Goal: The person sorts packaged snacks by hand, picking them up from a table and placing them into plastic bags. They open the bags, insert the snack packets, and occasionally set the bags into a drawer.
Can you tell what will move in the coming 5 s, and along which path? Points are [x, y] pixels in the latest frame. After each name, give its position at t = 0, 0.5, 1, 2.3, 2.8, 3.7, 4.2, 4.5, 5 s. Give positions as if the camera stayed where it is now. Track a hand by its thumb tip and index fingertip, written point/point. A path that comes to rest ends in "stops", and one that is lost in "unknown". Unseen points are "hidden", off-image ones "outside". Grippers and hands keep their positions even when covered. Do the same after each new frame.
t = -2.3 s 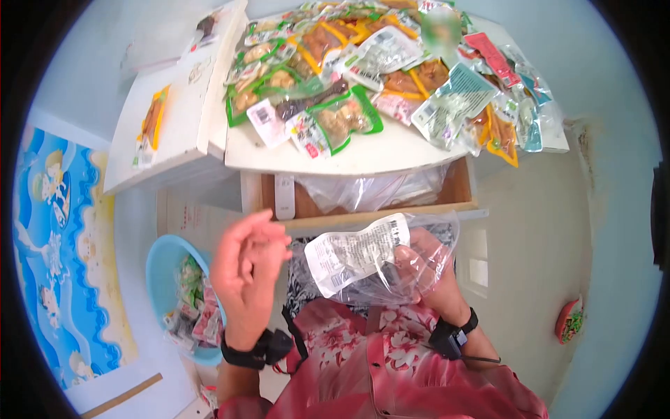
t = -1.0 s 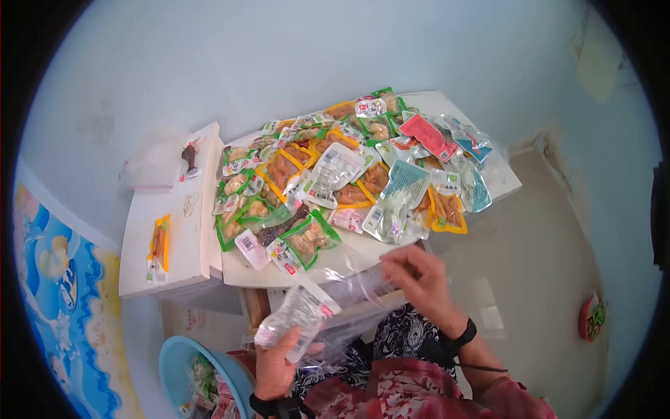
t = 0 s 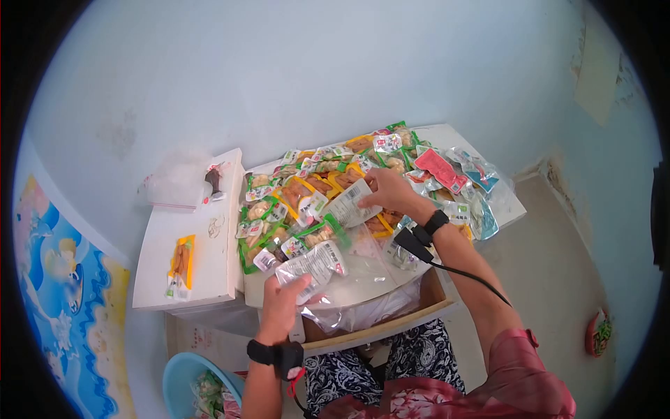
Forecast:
clear plastic zip bag: [337, 274] [347, 284] [365, 282] [365, 282] [365, 282] [325, 290] [312, 300] [315, 275] [324, 278]
white and magenta snack packet: [311, 269] [325, 275] [344, 276] [344, 276] [344, 276] [303, 288] [292, 293] [302, 258] [314, 259]
white and magenta snack packet: [353, 205] [394, 193] [419, 251] [429, 341] [438, 283] [366, 279] [323, 298] [326, 269] [330, 280]
left hand: [308, 277]/[309, 263] [306, 277]/[284, 256] [382, 303]/[356, 267] [415, 344]/[418, 338] [387, 294]/[365, 285] [378, 285]/[380, 274] [371, 289]/[370, 283] [362, 280]/[356, 273] [296, 286]/[281, 270]
right hand: [362, 204]/[368, 186] [410, 190]/[414, 190] [462, 240]/[455, 231] [459, 326]/[454, 307] [459, 288]/[450, 280] [393, 289]/[388, 287] [365, 307]/[369, 309] [354, 272]/[354, 283] [341, 276]/[342, 279]

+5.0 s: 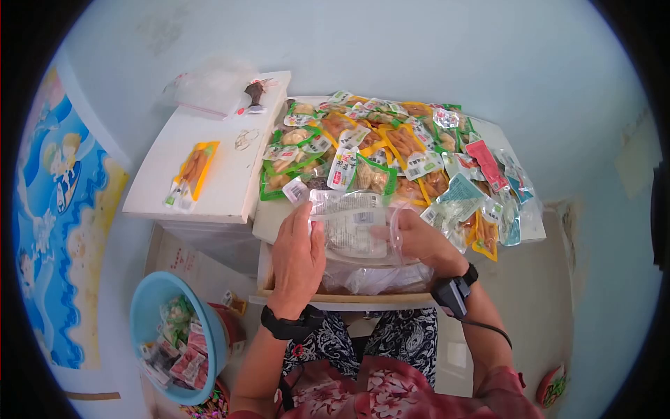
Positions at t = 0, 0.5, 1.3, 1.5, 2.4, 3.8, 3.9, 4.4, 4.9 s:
teal and silver snack packet: [453, 208] [453, 208] [449, 210] [444, 208] [427, 270] [435, 276] [454, 250] [534, 186] [509, 152]
left hand: [322, 228]/[310, 206] [356, 248]/[359, 223] [343, 251]/[339, 214] [338, 256]/[331, 220] [425, 272]/[412, 233] [359, 267]/[361, 253] [333, 244]/[334, 232] [285, 216]/[289, 208] [289, 203]/[294, 201]
right hand: [372, 231]/[369, 235] [380, 241]/[388, 233] [470, 217]/[461, 203] [468, 216]/[463, 204] [463, 279]/[457, 277] [477, 278]/[468, 273] [490, 259]/[483, 252] [550, 206]/[549, 197] [522, 162]/[527, 155]

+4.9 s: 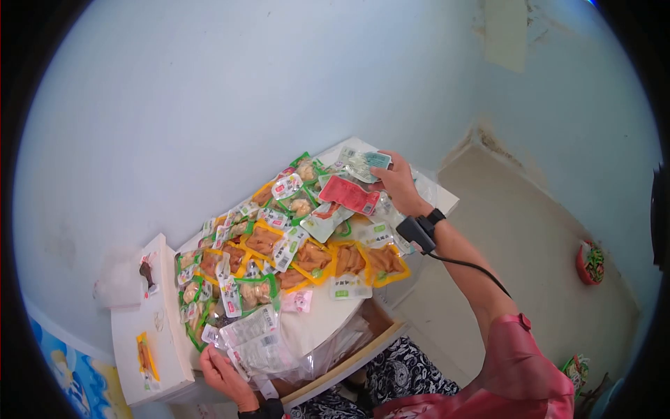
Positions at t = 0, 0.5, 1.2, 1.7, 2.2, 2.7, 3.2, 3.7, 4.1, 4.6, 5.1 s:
teal and silver snack packet: [361, 164] [350, 176] [344, 174] stops
yellow-edged snack packet: [270, 243] [270, 243] [270, 243] [270, 243] [270, 243] [270, 243] [270, 243] [250, 252] stops
right hand: [373, 168]/[375, 155] [363, 174]/[364, 168] [401, 232]/[414, 216] [396, 227]/[407, 219] [397, 229]/[406, 213] [351, 239]/[351, 230] [311, 245]/[307, 238] [289, 269]/[273, 260] [313, 231]/[307, 225] [316, 219]/[304, 213] [322, 225]/[305, 196]

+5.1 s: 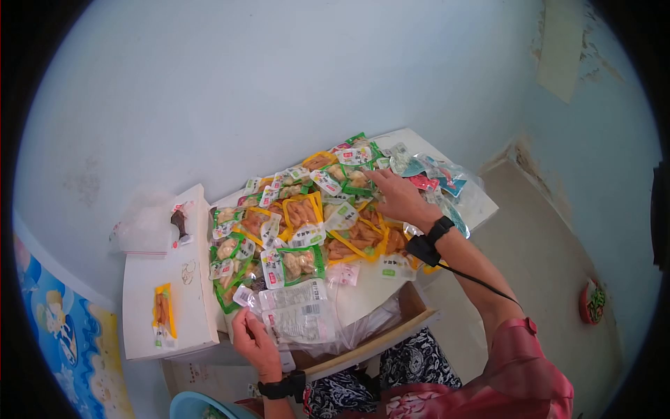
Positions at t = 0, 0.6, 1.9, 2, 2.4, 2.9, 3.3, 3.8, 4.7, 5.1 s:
clear plastic zip bag: [298, 314] [298, 314] [298, 314] [298, 314] [298, 314] [298, 314] [298, 314] [298, 314] [257, 293] [287, 311]
white and magenta snack packet: [292, 295] [292, 295] [292, 295] [292, 295] [292, 295] [292, 295] [292, 295] [292, 295] [244, 302] [266, 324]
white and magenta snack packet: [299, 322] [299, 322] [299, 322] [299, 322] [299, 322] [299, 322] [299, 322] [299, 322] [280, 300] [310, 315]
green-edged snack packet: [357, 171] [358, 170] [359, 224] stops
left hand: [249, 316]/[249, 308] [250, 316]/[249, 309] [250, 315]/[250, 310] [250, 316]/[250, 310] [250, 316]/[250, 310] [249, 317]/[248, 310] [251, 316]/[248, 310] [255, 318]/[250, 309] [226, 302]/[227, 281] [248, 320]/[260, 300]
right hand: [379, 205]/[368, 174] [367, 170]/[372, 148] [374, 181]/[375, 174] [372, 184]/[372, 177] [360, 189]/[355, 185] [358, 231]/[359, 223] [449, 204]/[451, 201] [480, 238]/[479, 235] [463, 291]/[463, 289] [371, 345]/[358, 324]

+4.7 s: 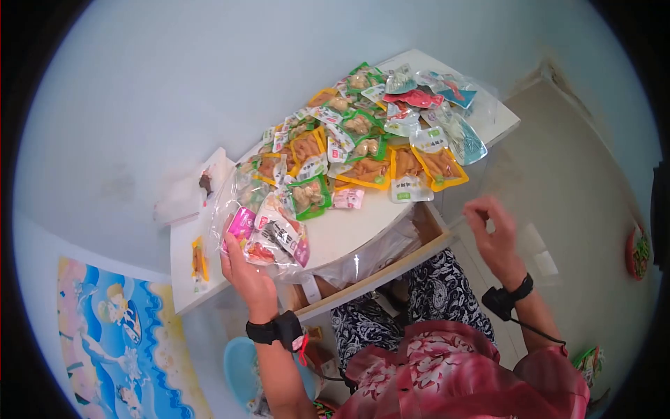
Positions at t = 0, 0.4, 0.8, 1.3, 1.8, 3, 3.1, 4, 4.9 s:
clear plastic zip bag: [262, 227] [289, 241] [315, 240] [309, 231] [305, 221] stops
white and magenta snack packet: [256, 239] [276, 257] [315, 253] [329, 241] [311, 223] hidden hidden hidden hidden
white and magenta snack packet: [283, 230] [311, 242] [329, 226] [320, 215] [324, 204] [320, 208] stops
left hand: [227, 237]/[231, 220] [250, 251]/[263, 233] [283, 257]/[287, 239] [287, 268]/[268, 253] [326, 239]/[317, 213] [331, 231]/[319, 202] stops
right hand: [471, 212]/[470, 209] [361, 269]/[355, 248] [336, 238]/[341, 197] [328, 211]/[331, 175] [327, 206]/[332, 176] [423, 119]/[421, 114] [411, 118]/[408, 114] [372, 124]/[355, 117] [307, 159]/[312, 133]

